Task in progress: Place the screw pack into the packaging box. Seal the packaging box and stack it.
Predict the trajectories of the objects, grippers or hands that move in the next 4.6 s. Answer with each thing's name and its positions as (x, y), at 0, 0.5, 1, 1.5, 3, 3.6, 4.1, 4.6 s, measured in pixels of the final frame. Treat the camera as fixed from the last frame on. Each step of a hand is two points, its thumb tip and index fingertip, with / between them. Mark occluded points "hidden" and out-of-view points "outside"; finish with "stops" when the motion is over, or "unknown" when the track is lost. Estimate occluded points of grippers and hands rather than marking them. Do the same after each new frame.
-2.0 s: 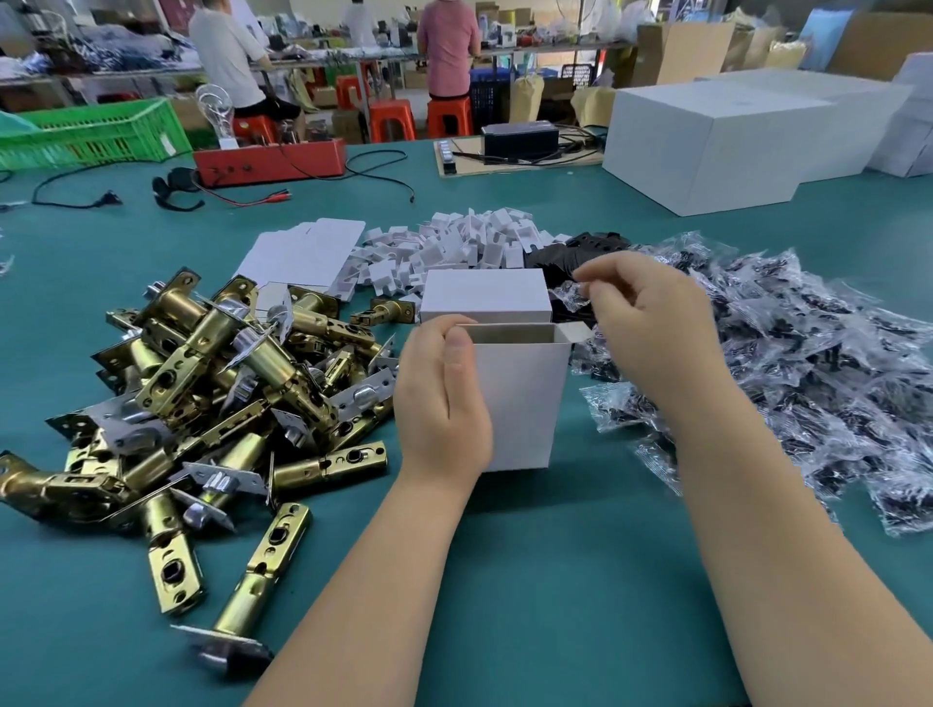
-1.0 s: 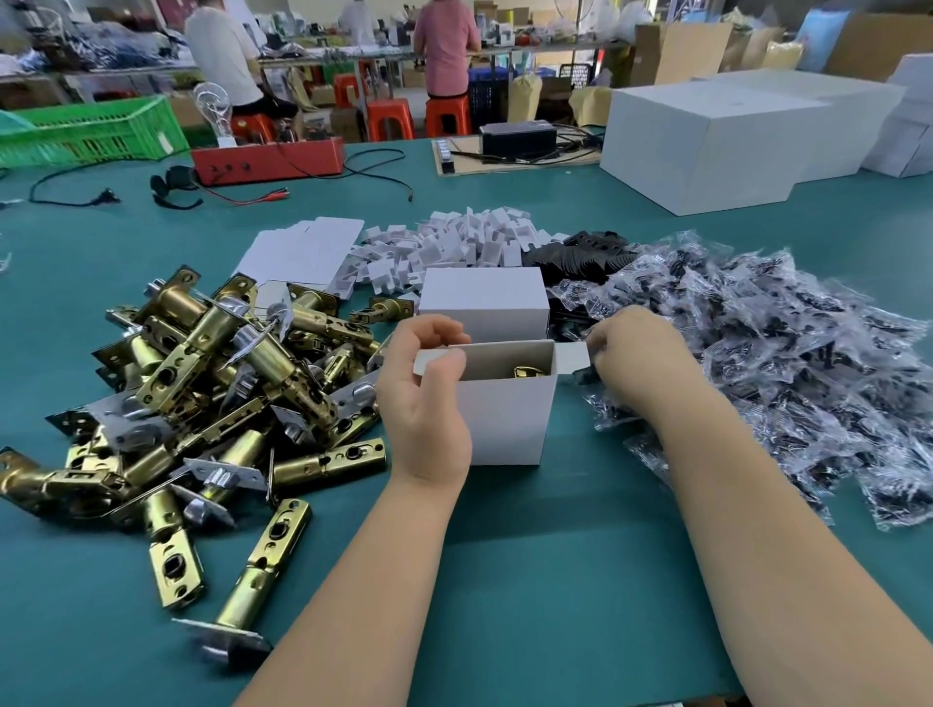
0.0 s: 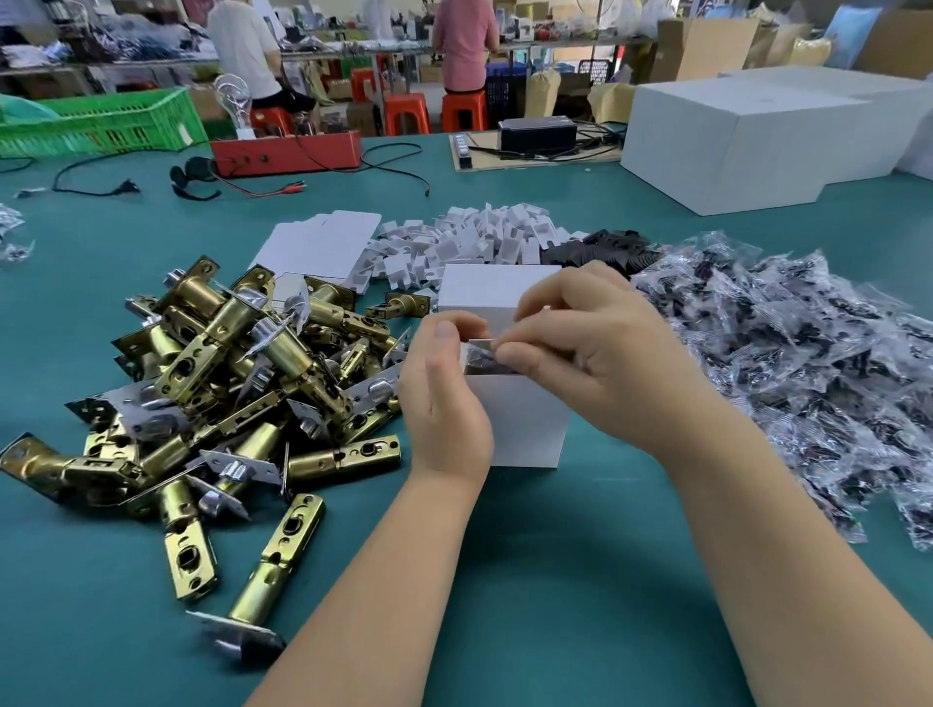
filled white packaging box: (518, 408) (520, 401) (520, 393) (516, 397) (524, 381) stops
clear plastic screw pack: (485, 354) (518, 367) hidden hidden hidden hidden hidden hidden
left hand: (445, 328)/(490, 334) (426, 335)/(490, 306) (500, 333)/(493, 270) (469, 340)/(509, 341) (494, 312)/(514, 302) (505, 320)/(512, 310) (496, 310)/(513, 303) (506, 328)/(504, 296)
right hand: (497, 345)/(500, 350) (621, 315)/(586, 295) (553, 328)/(525, 296) (547, 359)/(505, 338) (533, 323)/(521, 303) (534, 328)/(521, 306) (531, 327)/(522, 309) (520, 339)/(537, 275)

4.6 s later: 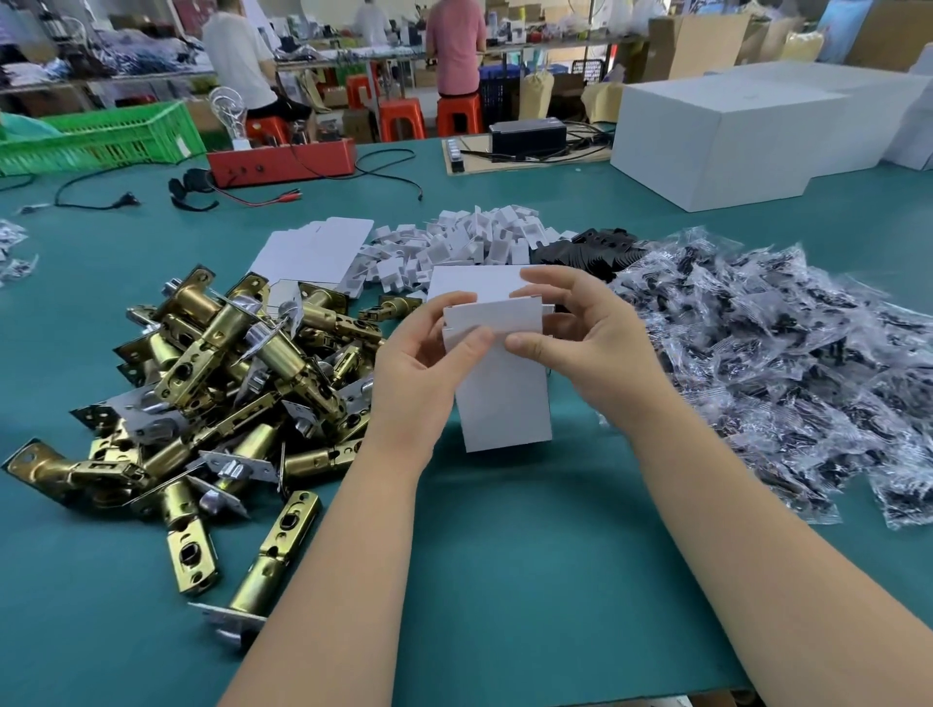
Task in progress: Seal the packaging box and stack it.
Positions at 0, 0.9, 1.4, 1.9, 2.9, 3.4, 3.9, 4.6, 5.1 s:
filled white packaging box: (503, 379) (521, 391) (519, 390) (519, 392) (518, 393) (517, 400) (468, 317) (491, 276) (496, 274)
left hand: (489, 326)/(484, 296) (475, 309)/(497, 292) (475, 310)/(503, 300) (486, 314)/(498, 304) (474, 323)/(502, 311) (501, 348)/(512, 318) (394, 302)/(402, 298) (464, 340)/(450, 273) (428, 317)/(417, 296)
right hand: (503, 337)/(517, 275) (522, 300)/(518, 294) (526, 308)/(515, 300) (519, 306)/(512, 308) (520, 303)/(500, 313) (504, 340)/(498, 306) (476, 400)/(519, 227) (544, 316)/(548, 257) (533, 325)/(564, 258)

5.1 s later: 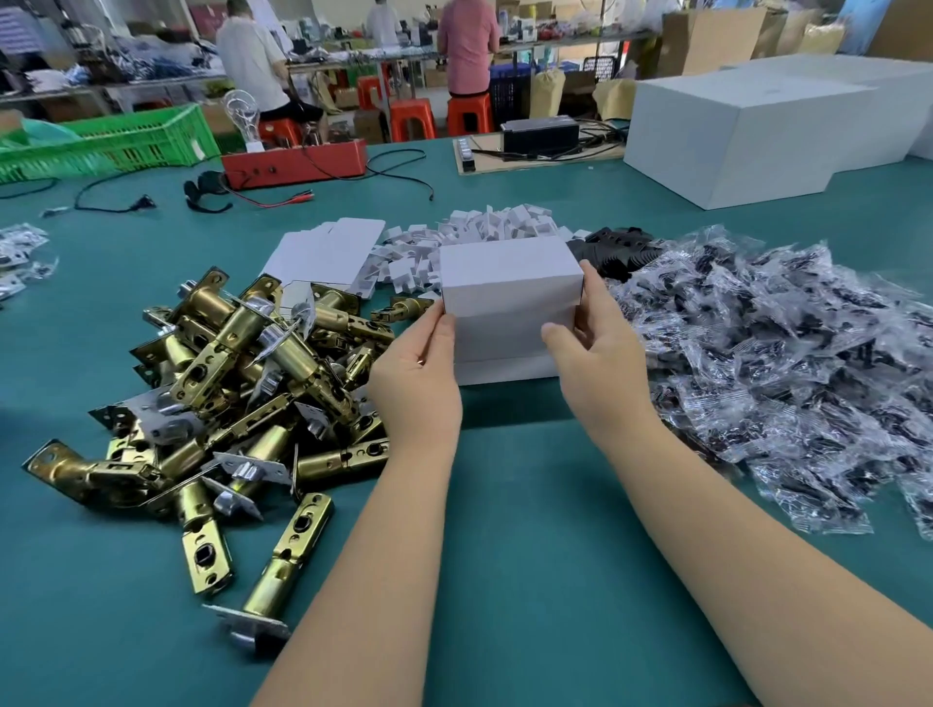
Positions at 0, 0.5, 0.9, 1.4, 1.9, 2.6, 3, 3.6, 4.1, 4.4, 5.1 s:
left hand: (441, 318)/(430, 296) (496, 354)/(424, 285) (503, 363)/(433, 288) (509, 371)/(442, 288) (494, 355)/(442, 286) (445, 318)/(432, 296) (451, 332)/(443, 311) (442, 336)/(446, 329) (451, 352)/(453, 332) (450, 359)/(443, 325) (399, 276)/(421, 266)
right hand: (548, 325)/(579, 257) (511, 356)/(584, 279) (526, 339)/(575, 271) (521, 341)/(578, 268) (542, 330)/(561, 275) (554, 313)/(564, 276) (544, 326)/(552, 299) (551, 321)/(561, 295) (553, 368)/(538, 327) (557, 372)/(540, 340) (550, 362)/(565, 341)

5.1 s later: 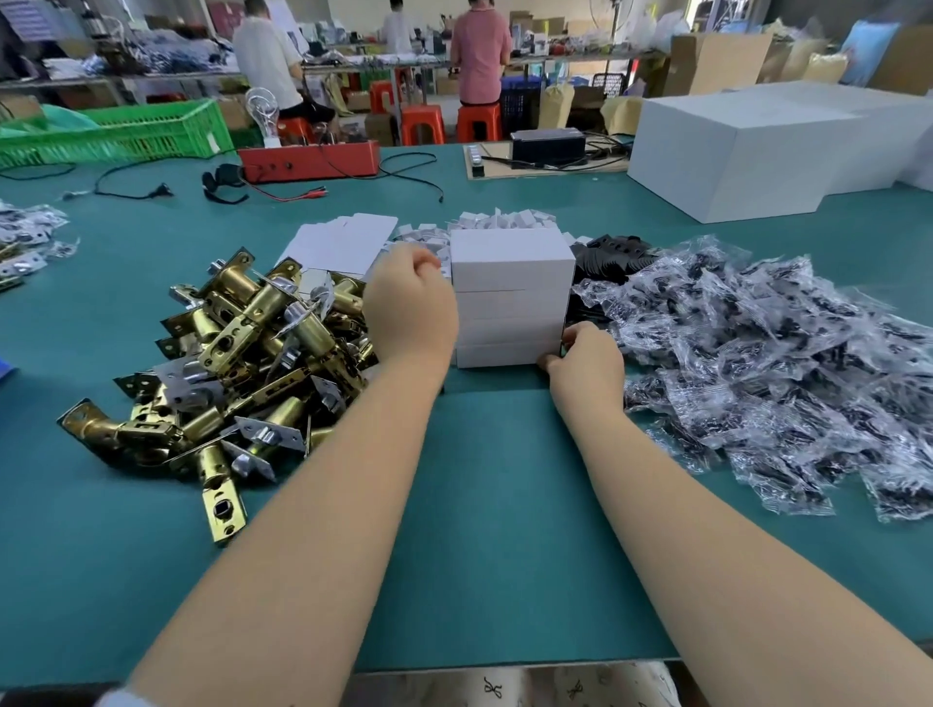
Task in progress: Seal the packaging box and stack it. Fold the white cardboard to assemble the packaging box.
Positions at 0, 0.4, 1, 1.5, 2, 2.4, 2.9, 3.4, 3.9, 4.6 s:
white cardboard box blank: (345, 245) (363, 220) (367, 200) (414, 117) (532, 292) (519, 313) (530, 329) (556, 320) (553, 316) (543, 326)
left hand: (413, 265)/(433, 257) (394, 256)/(372, 250) (363, 242)/(367, 234) (382, 194)/(368, 122) (500, 351)/(496, 301) (578, 386)/(539, 318) (564, 388)/(554, 330) (576, 375)/(565, 329) (589, 370)/(559, 317) (591, 391)/(550, 314)
right hand: (548, 355)/(563, 337) (561, 343)/(570, 323) (556, 342)/(562, 324) (572, 332)/(573, 316) (598, 285)/(539, 295) (530, 356)/(505, 304) (524, 357)/(506, 304) (543, 349)/(510, 305) (551, 335)/(512, 299) (547, 349)/(499, 314)

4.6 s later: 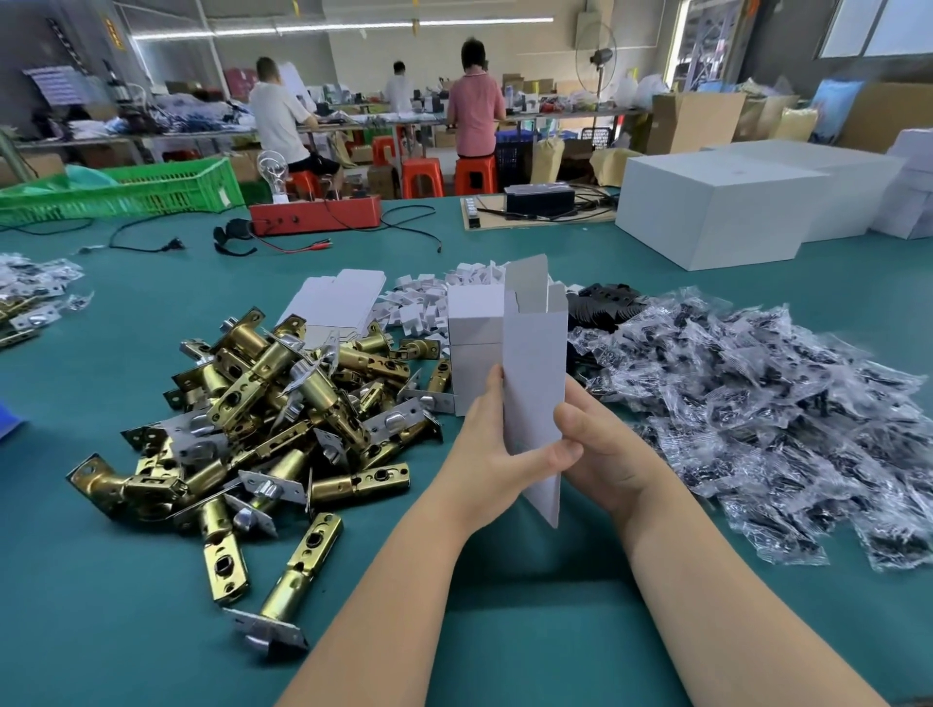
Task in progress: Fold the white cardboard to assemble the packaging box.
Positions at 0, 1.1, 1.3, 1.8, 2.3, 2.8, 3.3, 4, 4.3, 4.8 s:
white cardboard box blank: (535, 382) (531, 393) (525, 404) (542, 390) (548, 388) (529, 397) (534, 417) (528, 451) (572, 405) (527, 354)
left hand: (583, 443)/(542, 366) (555, 468)/(479, 339) (562, 434)/(480, 345) (512, 423)/(499, 353) (512, 432)/(522, 339) (546, 384)/(536, 385) (518, 374)/(492, 437) (475, 365)/(467, 421) (545, 407)/(551, 469) (495, 371)/(528, 387)
right hand: (538, 406)/(494, 368) (558, 389)/(563, 364) (555, 392)/(567, 347) (581, 372)/(587, 398) (597, 360)/(600, 396) (542, 361)/(531, 361) (582, 353)/(584, 404) (555, 365)/(559, 411) (637, 349)/(605, 386) (550, 355)/(569, 340)

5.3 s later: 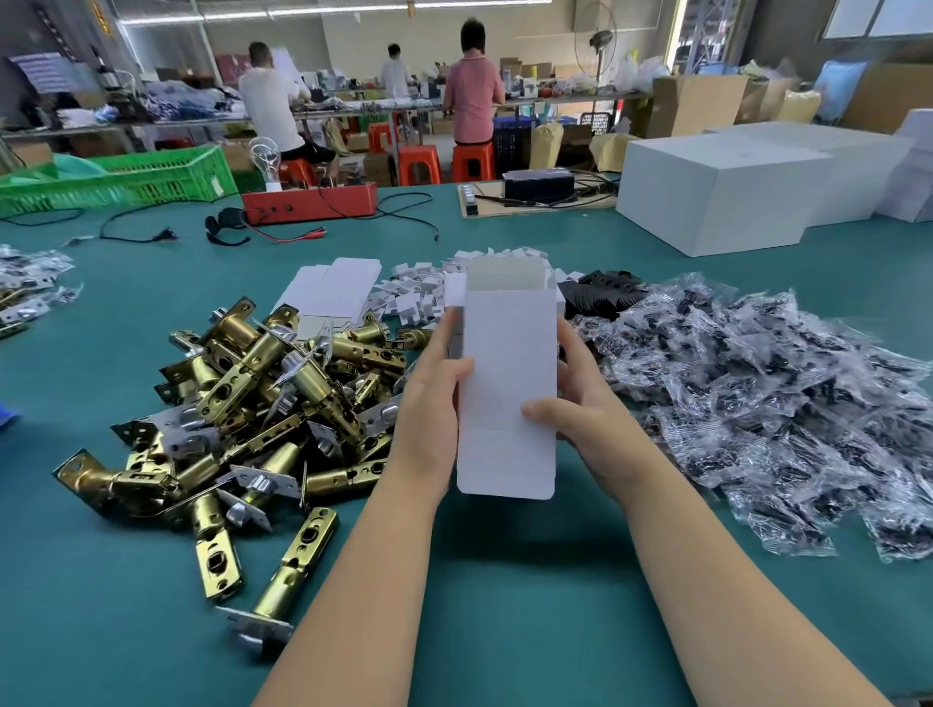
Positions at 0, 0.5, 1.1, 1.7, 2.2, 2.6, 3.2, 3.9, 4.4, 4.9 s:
white cardboard box blank: (509, 379) (520, 398) (534, 421) (523, 433) (548, 465) (554, 472) (542, 372) (539, 349) (537, 353) (533, 356)
left hand: (467, 361)/(471, 300) (477, 367)/(478, 308) (485, 385)/(504, 335) (476, 373)/(502, 351) (477, 362)/(462, 332) (497, 379)/(518, 388) (456, 341)/(454, 301) (452, 332)/(459, 311) (448, 338)/(468, 322) (440, 332)/(454, 302)
right hand: (522, 407)/(535, 313) (524, 388)/(541, 302) (541, 368)/(547, 312) (521, 395)/(527, 335) (538, 381)/(532, 381) (517, 392)/(526, 386) (586, 337)/(572, 333) (562, 362)/(567, 333) (573, 352)/(561, 342) (561, 359)/(555, 339)

